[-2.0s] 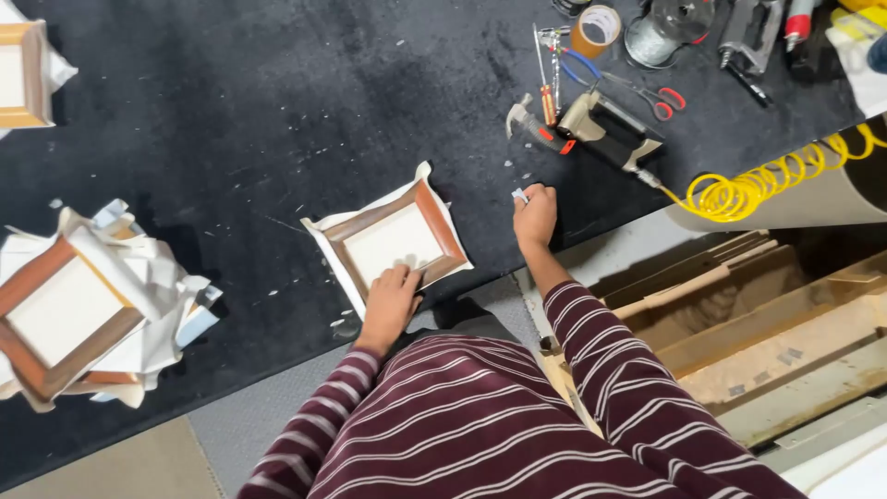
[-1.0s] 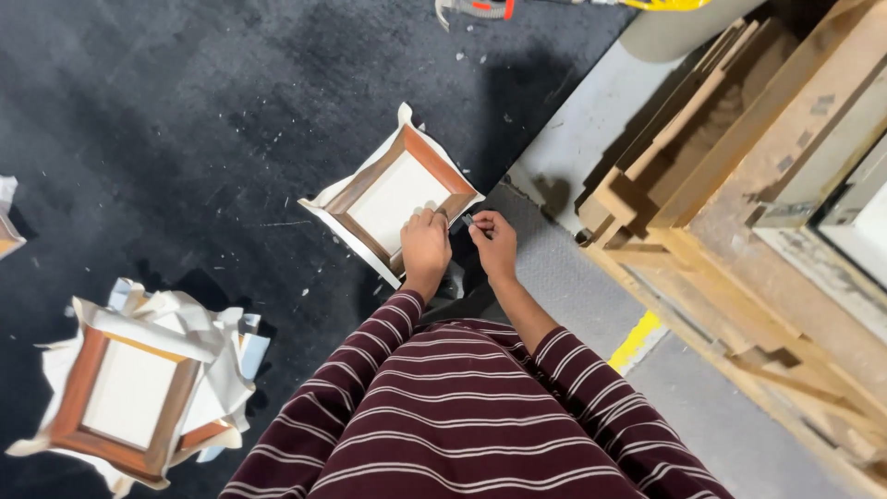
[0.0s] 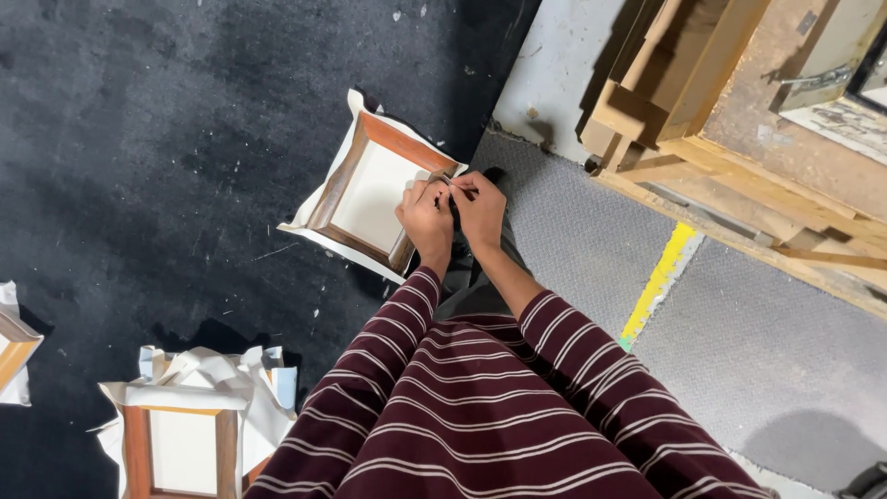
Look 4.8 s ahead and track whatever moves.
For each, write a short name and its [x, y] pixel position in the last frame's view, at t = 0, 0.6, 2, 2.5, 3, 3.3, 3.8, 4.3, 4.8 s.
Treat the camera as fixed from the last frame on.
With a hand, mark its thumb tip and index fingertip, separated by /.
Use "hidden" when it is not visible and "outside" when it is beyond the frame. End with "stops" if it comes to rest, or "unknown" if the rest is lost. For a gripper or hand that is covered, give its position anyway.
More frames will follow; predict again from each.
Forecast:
wooden frame with stretched white canvas: [378, 191] [377, 190] [380, 190] [382, 186] [383, 180] [382, 176] [385, 174] [373, 176] [377, 166]
small metal razor blade: [448, 180] [449, 181] [409, 266] [408, 270] [409, 257] [409, 249] [410, 235] [418, 205] [454, 204]
long white canvas strip: hidden hidden [421, 232] [416, 235] [415, 226] [415, 219] [414, 207] [414, 207] [443, 172]
left hand: [448, 182]/[440, 199] [451, 185]/[443, 192] [433, 183]/[432, 182] [431, 178]/[432, 181] [428, 178]/[430, 183] [428, 178]/[432, 184] [373, 251]/[371, 233] [393, 271]/[392, 247] [437, 213]/[433, 192]
right hand: [452, 188]/[453, 183] [454, 187]/[456, 182] [411, 277]/[412, 269] [412, 280]/[412, 273] [409, 279]/[408, 272] [405, 274]/[404, 267] [412, 246]/[412, 239] [423, 209]/[423, 204] [456, 211]/[458, 200]

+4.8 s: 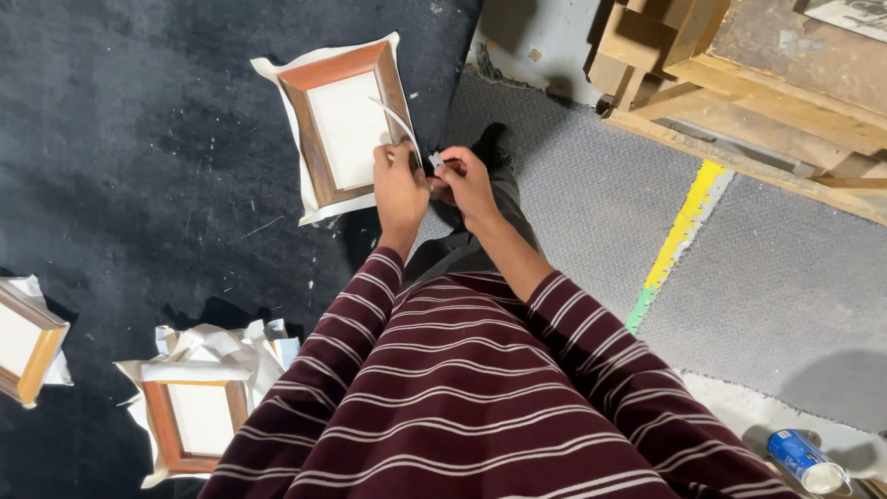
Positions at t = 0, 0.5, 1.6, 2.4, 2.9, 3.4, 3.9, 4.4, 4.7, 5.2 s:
wooden frame with stretched white canvas: [348, 128] [351, 127] [350, 128] [351, 132] [354, 132] [350, 133] [348, 131] [359, 120] [372, 143] [366, 154]
small metal razor blade: [435, 161] [431, 176] [429, 187] [423, 193] [423, 198] [415, 198] [409, 198] [422, 176] [448, 129] [446, 114]
long white canvas strip: [402, 125] [408, 134] [406, 125] [387, 123] [378, 129] [366, 135] [360, 133] [367, 91] [367, 91] [340, 81]
left hand: [417, 172]/[411, 150] [420, 178]/[413, 175] [421, 156]/[414, 167] [411, 142]/[407, 158] [409, 141]/[415, 151] [403, 135]/[409, 142] [400, 133]/[410, 138] [336, 69]/[317, 48] [314, 126]/[294, 119] [434, 112]/[440, 107]
right hand: [437, 168]/[440, 157] [433, 181]/[433, 170] [437, 189]/[434, 180] [427, 197]/[432, 191] [420, 203]/[427, 201] [415, 199]/[418, 203] [407, 201]/[412, 203] [421, 181]/[426, 182] [450, 138]/[454, 129] [448, 116]/[448, 113]

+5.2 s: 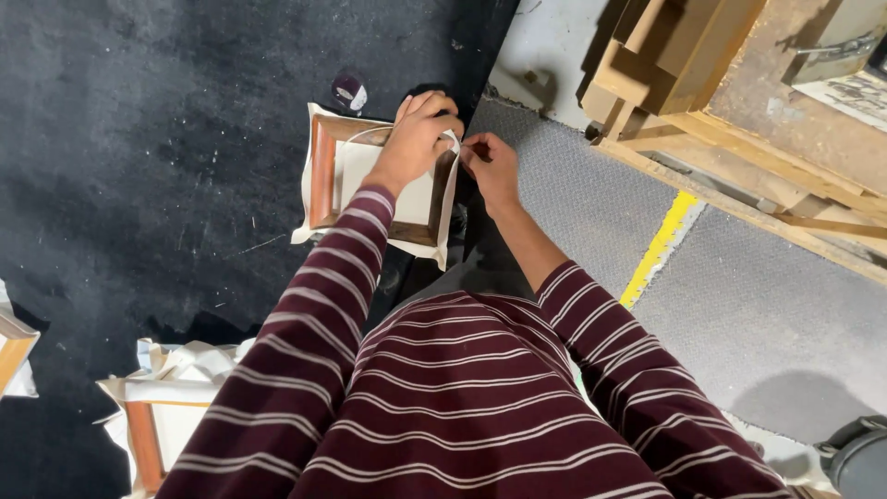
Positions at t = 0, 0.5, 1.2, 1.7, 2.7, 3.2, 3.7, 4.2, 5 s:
small metal razor blade: [462, 147] [458, 146] [460, 147] [457, 153] [447, 236] [446, 227] [451, 227] [450, 226] [448, 234]
long white canvas strip: [381, 129] [373, 113] [360, 109] [354, 109] [360, 120] [355, 120] [348, 117] [393, 120] [399, 137]
left hand: [451, 144]/[457, 142] [450, 144]/[452, 141] [451, 143]/[451, 143] [452, 140]/[447, 142] [438, 122]/[438, 125] [431, 111]/[426, 117] [429, 105]/[425, 113] [427, 104]/[423, 111] [422, 101]/[423, 106]
right hand: [463, 149]/[463, 147] [462, 153]/[460, 152] [462, 153]/[461, 152] [460, 160]/[459, 157] [450, 238]/[449, 236] [448, 228]/[449, 227] [452, 229]/[453, 228] [452, 229]/[453, 228] [449, 238]/[450, 236]

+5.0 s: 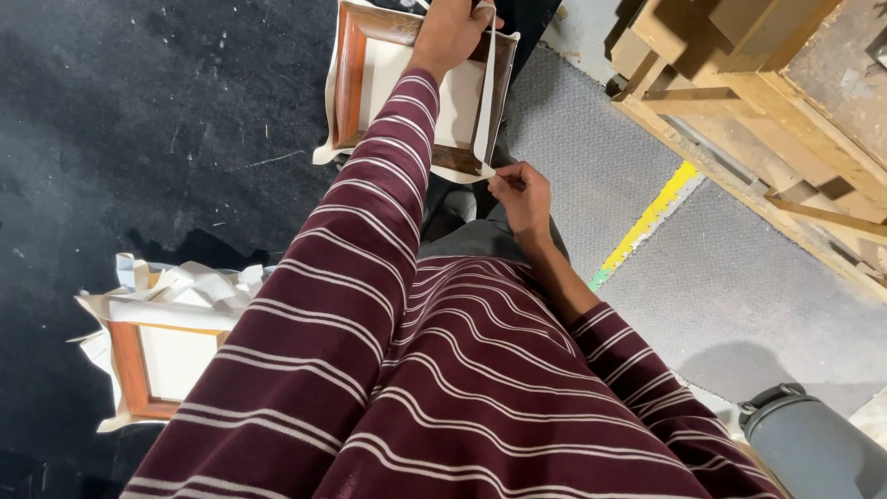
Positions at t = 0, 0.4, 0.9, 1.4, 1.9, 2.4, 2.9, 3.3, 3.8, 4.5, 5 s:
wooden frame with stretched white canvas: [420, 93] [405, 91] [426, 149] [427, 152] [425, 151] [424, 152] [423, 151] [423, 151] [418, 119] [414, 126] [413, 125]
small metal razor blade: [492, 173] [505, 150] [504, 67] [500, 68] [496, 68] [496, 98] [487, 155] [481, 211] [493, 188] [497, 194] [494, 198]
long white canvas strip: [489, 42] [462, 16] [385, 72] [393, 69] [395, 71] [394, 73] [391, 71] [391, 72] [366, 55] [361, 57] [358, 59]
left hand: [485, 9]/[485, 16] [435, 11]/outside [344, 92]/[345, 85] [479, 63]/[484, 69] [480, 59]/[482, 65] [474, 53]/[479, 59] [470, 48]/[474, 53] [467, 45]/[473, 51] outside/[434, 8] outside/[422, 5] outside
right hand: [493, 178]/[494, 176] [507, 149]/[508, 147] [511, 71]/[505, 68] [504, 75]/[504, 64] [500, 69]/[498, 68] [496, 106]/[496, 103] [490, 161]/[487, 157] [484, 213]/[482, 210] [496, 194]/[492, 192] [492, 199]/[493, 198] [498, 205]/[498, 201]

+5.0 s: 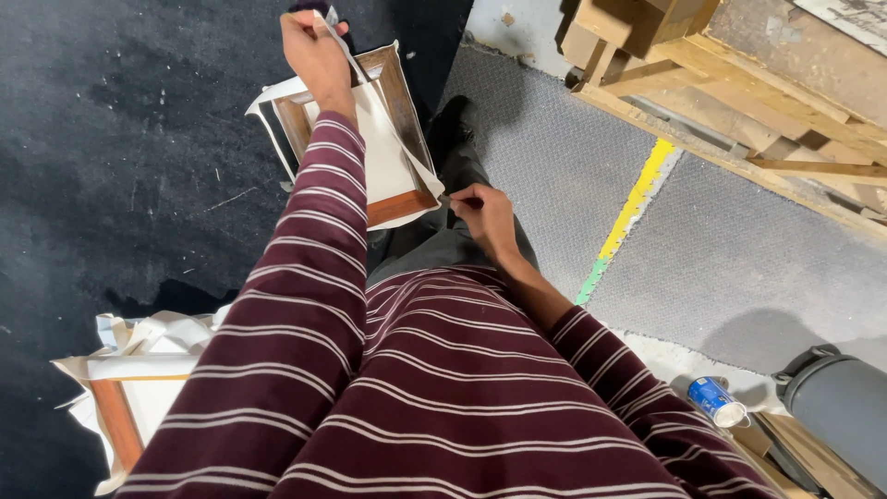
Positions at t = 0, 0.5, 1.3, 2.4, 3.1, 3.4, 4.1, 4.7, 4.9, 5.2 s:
wooden frame with stretched white canvas: [356, 141] [355, 138] [356, 139] [357, 162] [353, 161] stops
small metal razor blade: [446, 198] [457, 196] [453, 168] [443, 100] [439, 103] [436, 106] [428, 128] [429, 150] [423, 156] [427, 187]
long white canvas strip: [288, 87] [309, 72] [321, 42] [257, 114] [247, 108] stops
left hand: [311, 21]/[317, 20] [427, 137]/[457, 140] [406, 173]/[420, 142] [439, 102]/[442, 90] [428, 89]/[433, 88] [428, 88]/[432, 86] [426, 84]/[429, 85] stops
right hand: [451, 204]/[450, 200] [454, 198]/[449, 194] [457, 173]/[458, 167] [442, 106]/[441, 98] [443, 107]/[441, 103] [440, 107]/[442, 105] [432, 129]/[437, 130] [436, 152]/[439, 154] [430, 158]/[433, 159] [427, 188]/[431, 188]

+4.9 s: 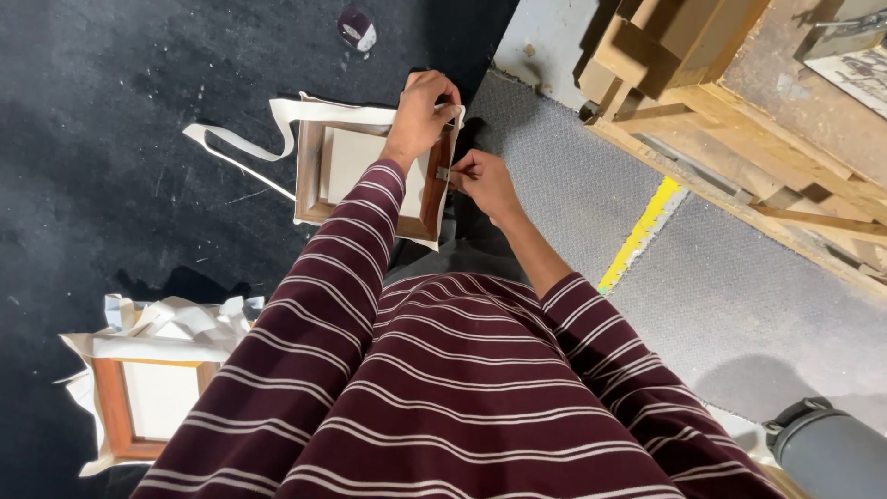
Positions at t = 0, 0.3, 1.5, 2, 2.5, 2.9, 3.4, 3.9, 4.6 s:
wooden frame with stretched white canvas: [374, 171] [373, 169] [365, 150] [361, 151] [353, 161] [390, 187] stops
small metal razor blade: [443, 173] [444, 204] [451, 197] [445, 199] [445, 174] [466, 127] [464, 127] [461, 137] [493, 154]
long white canvas strip: [281, 109] [282, 109] [316, 111] [308, 110] [283, 152] [311, 216] [299, 208] [314, 214] [303, 157]
left hand: [455, 106]/[456, 107] [453, 104]/[454, 107] [403, 45]/[404, 42] [393, 38]/[391, 39] [310, 79]/[311, 67] [344, 131]/[322, 105] [452, 125]/[454, 125] [451, 123]/[454, 122] [312, 90]/[313, 87]
right hand: [450, 176]/[453, 177] [444, 204]/[448, 204] [452, 201]/[455, 200] [448, 202]/[451, 205] [453, 179]/[453, 179] [468, 132]/[469, 123] [467, 133]/[463, 132] [466, 144]/[463, 141] [498, 163]/[492, 154]

